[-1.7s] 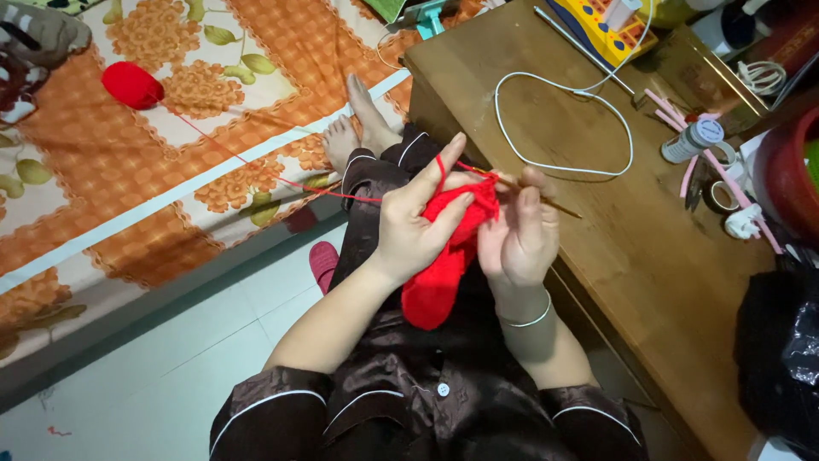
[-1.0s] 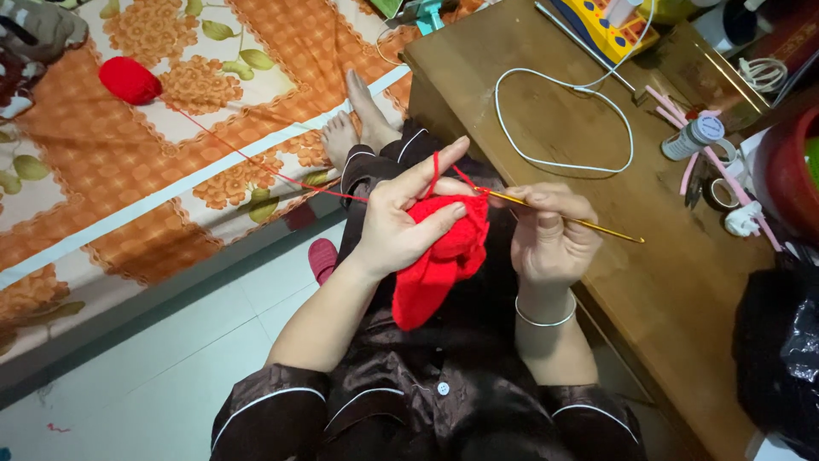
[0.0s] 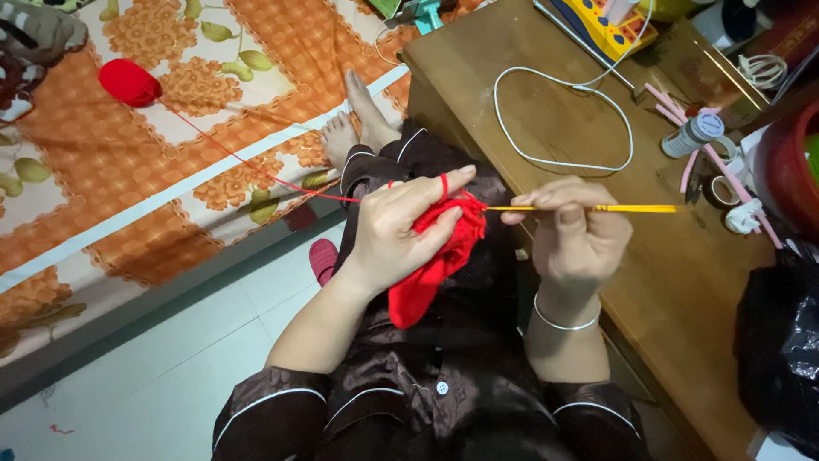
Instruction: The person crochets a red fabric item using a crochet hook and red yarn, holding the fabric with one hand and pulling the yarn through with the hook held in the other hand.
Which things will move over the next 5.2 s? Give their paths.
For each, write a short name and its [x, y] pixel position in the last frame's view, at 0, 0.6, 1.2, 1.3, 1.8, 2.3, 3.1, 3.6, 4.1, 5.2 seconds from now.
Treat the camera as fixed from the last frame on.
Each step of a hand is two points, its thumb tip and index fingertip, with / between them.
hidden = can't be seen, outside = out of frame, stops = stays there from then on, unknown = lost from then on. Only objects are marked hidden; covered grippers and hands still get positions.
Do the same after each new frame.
gold crochet hook: [576, 209] [563, 196] [582, 203] [584, 204] [572, 238] [518, 244] [561, 236] [547, 216] [559, 213] [570, 204]
left hand: [463, 208]/[473, 172] [473, 214]/[481, 172] [466, 210]/[478, 172] [466, 210]/[479, 172] [474, 209]/[483, 170] [469, 199]/[461, 144] [461, 197]/[468, 160] [471, 204]/[481, 167] [478, 203]/[486, 167] [471, 208]/[469, 150]
right hand: [568, 210]/[539, 208] [551, 196]/[529, 186] [561, 204]/[539, 192] [561, 205]/[539, 195] [529, 222]/[517, 209] [494, 229]/[490, 217] [545, 230]/[525, 218] [536, 211]/[521, 193] [535, 201]/[524, 185] [560, 203]/[537, 185]

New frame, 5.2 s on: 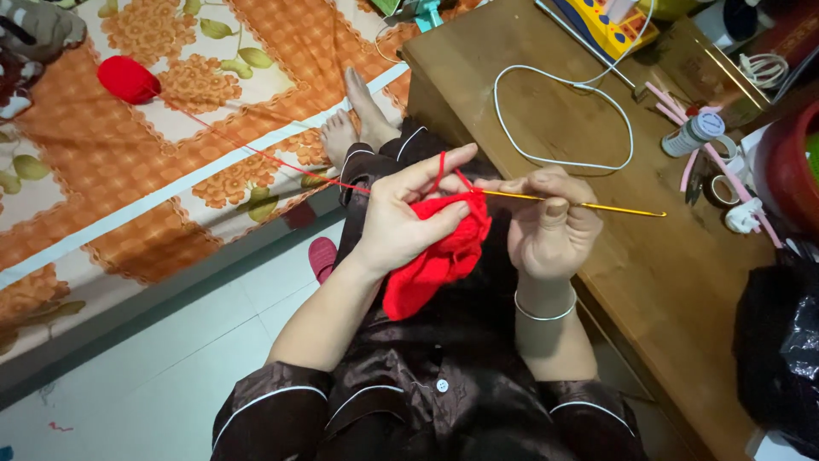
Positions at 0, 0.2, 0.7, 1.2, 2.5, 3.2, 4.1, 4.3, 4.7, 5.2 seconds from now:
gold crochet hook: [571, 204] [577, 204] [580, 226] [578, 235] [549, 206] [567, 186] [536, 243] [517, 233] [558, 225] [562, 188]
left hand: [472, 207]/[470, 149] [467, 210]/[471, 152] [466, 218]/[483, 170] [464, 220]/[484, 178] [475, 209]/[484, 164] [465, 199]/[476, 159] [466, 193]/[470, 147] [464, 194]/[464, 144] [459, 195]/[464, 149] [461, 189]/[473, 157]
right hand: [561, 202]/[538, 184] [565, 206]/[536, 185] [546, 227]/[518, 219] [539, 230]/[516, 221] [523, 205]/[502, 201] [556, 181]/[534, 175] [503, 222]/[492, 204] [497, 228]/[491, 207] [542, 226]/[519, 208] [563, 186]/[541, 179]

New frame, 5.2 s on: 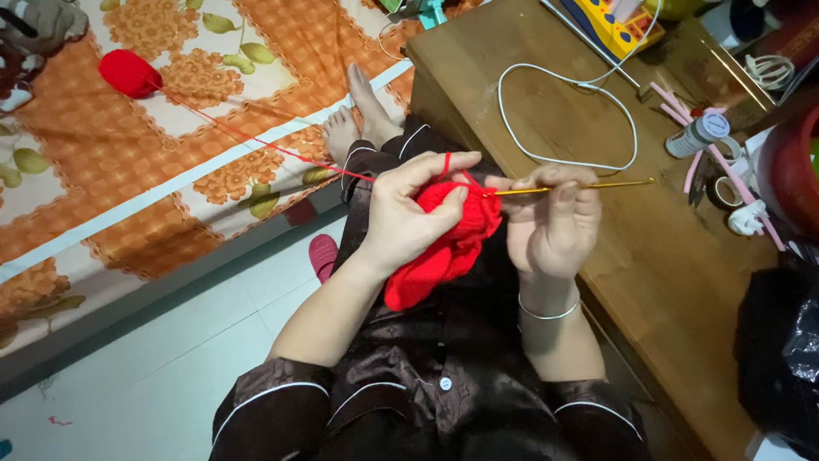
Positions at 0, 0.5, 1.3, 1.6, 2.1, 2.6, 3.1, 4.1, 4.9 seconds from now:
red crocheted fabric piece: [444, 246] [432, 274] [455, 240] [445, 249] [440, 251] [436, 255] [442, 252] [447, 249] [449, 244]
gold crochet hook: [567, 188] [569, 270] [535, 172] [547, 201] [568, 205] [582, 210] [567, 182] [574, 189] [516, 214]
left hand: [465, 188]/[478, 155] [475, 242]/[502, 218] [482, 187]/[478, 146] [488, 198]/[477, 138] [472, 198]/[481, 146] [469, 210]/[490, 168] [476, 200]/[493, 162] [472, 195]/[484, 154] [473, 188]/[468, 139]
right hand: [568, 186]/[546, 179] [570, 258]/[542, 247] [547, 172]/[539, 151] [544, 197]/[530, 181] [560, 202]/[539, 184] [564, 211]/[533, 204] [572, 180]/[547, 185] [561, 188]/[537, 188] [496, 204]/[494, 190]

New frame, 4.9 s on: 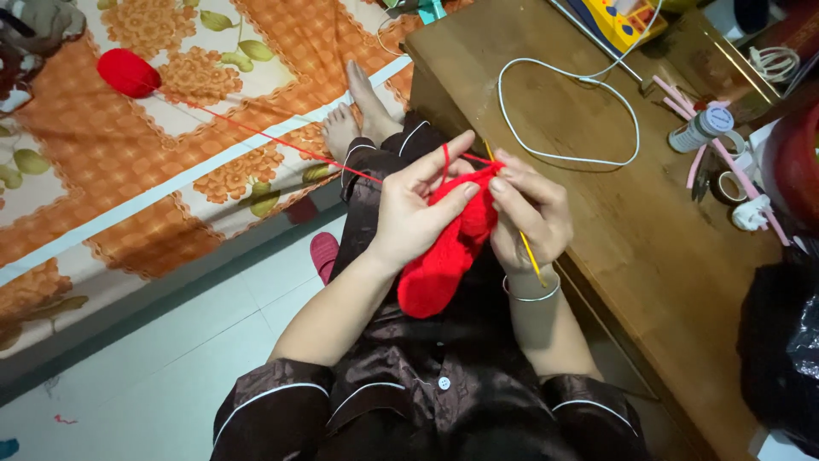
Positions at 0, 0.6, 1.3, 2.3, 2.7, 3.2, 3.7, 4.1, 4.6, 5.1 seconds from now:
red crocheted fabric piece: [449, 243] [448, 239] [454, 246] [464, 250] [464, 250] [451, 240] [444, 245] [434, 248] [444, 245] [397, 311]
gold crochet hook: [516, 213] [578, 208] [552, 190] [577, 202] [556, 202] [551, 177] [576, 201] [581, 201] [563, 181] [487, 292]
left hand: [473, 186]/[467, 136] [467, 183]/[472, 147] [485, 195]/[489, 151] [510, 219]/[489, 136] [506, 199]/[512, 168] [480, 183]/[456, 116] [481, 197]/[475, 129] [469, 203]/[485, 150] [481, 195]/[495, 146] [449, 284]/[474, 247]
right hand: [495, 202]/[494, 188] [567, 204]/[541, 192] [545, 188]/[532, 178] [576, 199]/[564, 190] [540, 188]/[537, 173] [546, 173]/[539, 157] [569, 201]/[537, 192] [575, 205]/[539, 201] [571, 180]/[540, 183] [465, 296]/[466, 288]

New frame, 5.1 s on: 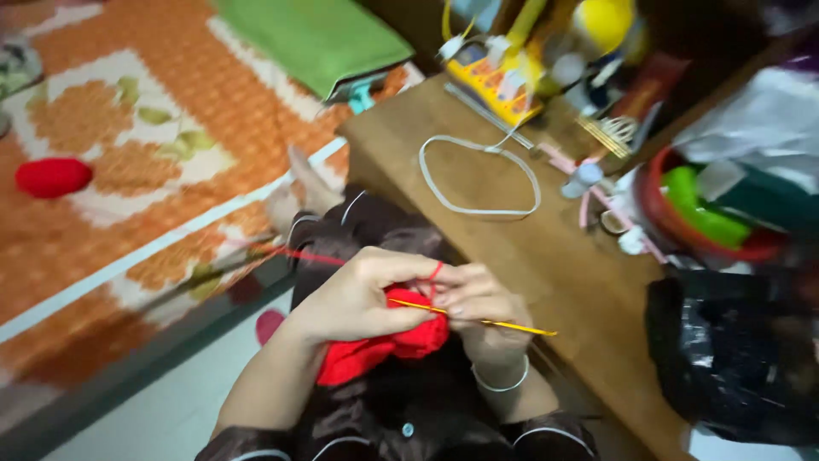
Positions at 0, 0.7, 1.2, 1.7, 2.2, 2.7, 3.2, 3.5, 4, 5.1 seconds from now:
red crocheted fabric piece: [386, 337] [421, 290] [448, 255] [444, 254] stops
gold crochet hook: [472, 318] [496, 230] [530, 182] [543, 188] [554, 196] [517, 235] [530, 229] [547, 219] [534, 205] [525, 199]
left hand: [436, 310]/[458, 275] [439, 251]/[444, 199] [461, 206]/[467, 150] [463, 209]/[470, 156] [462, 210]/[468, 157] [455, 195]/[449, 140] [451, 196]/[449, 145] [452, 196]/[454, 157] [464, 202]/[465, 163] [472, 203]/[450, 131]
right hand: [451, 322]/[452, 314] [479, 225]/[480, 228] [523, 177]/[521, 173] [534, 184]/[531, 174] [542, 194]/[538, 180] [486, 212]/[482, 212] [505, 225]/[502, 221] [536, 212]/[524, 210] [526, 199]/[519, 190] [519, 197]/[512, 190]

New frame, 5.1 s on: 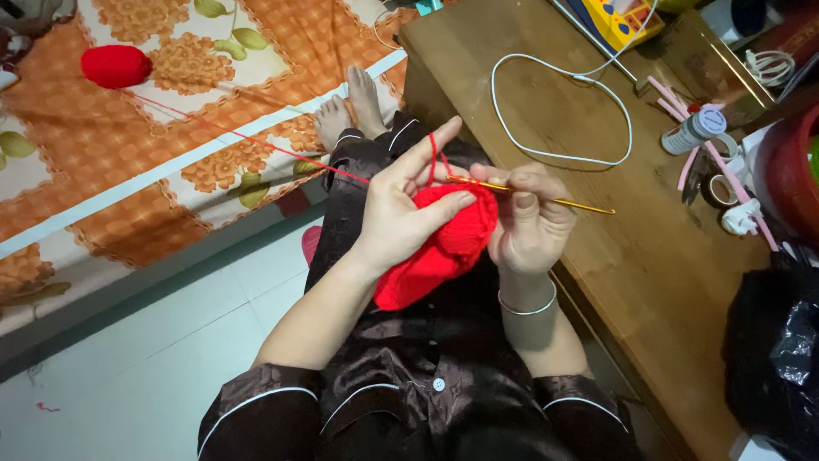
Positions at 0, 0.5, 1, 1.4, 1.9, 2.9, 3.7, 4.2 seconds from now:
gold crochet hook: [531, 195] [551, 202] [571, 208] [563, 187] [533, 202] [552, 190] [566, 207] [503, 224]
left hand: [473, 197]/[452, 118] [461, 204]/[457, 134] [458, 215]/[475, 155] [458, 217]/[482, 174] [473, 193]/[469, 133] [455, 198]/[469, 153] [454, 198]/[468, 156] [459, 193]/[462, 143]
right hand: [525, 192]/[518, 184] [540, 199]/[524, 189] [558, 204]/[539, 199] [563, 180]/[544, 181] [512, 194]/[503, 187] [553, 184]/[536, 172] [555, 202]/[537, 188] [491, 220]/[483, 213]

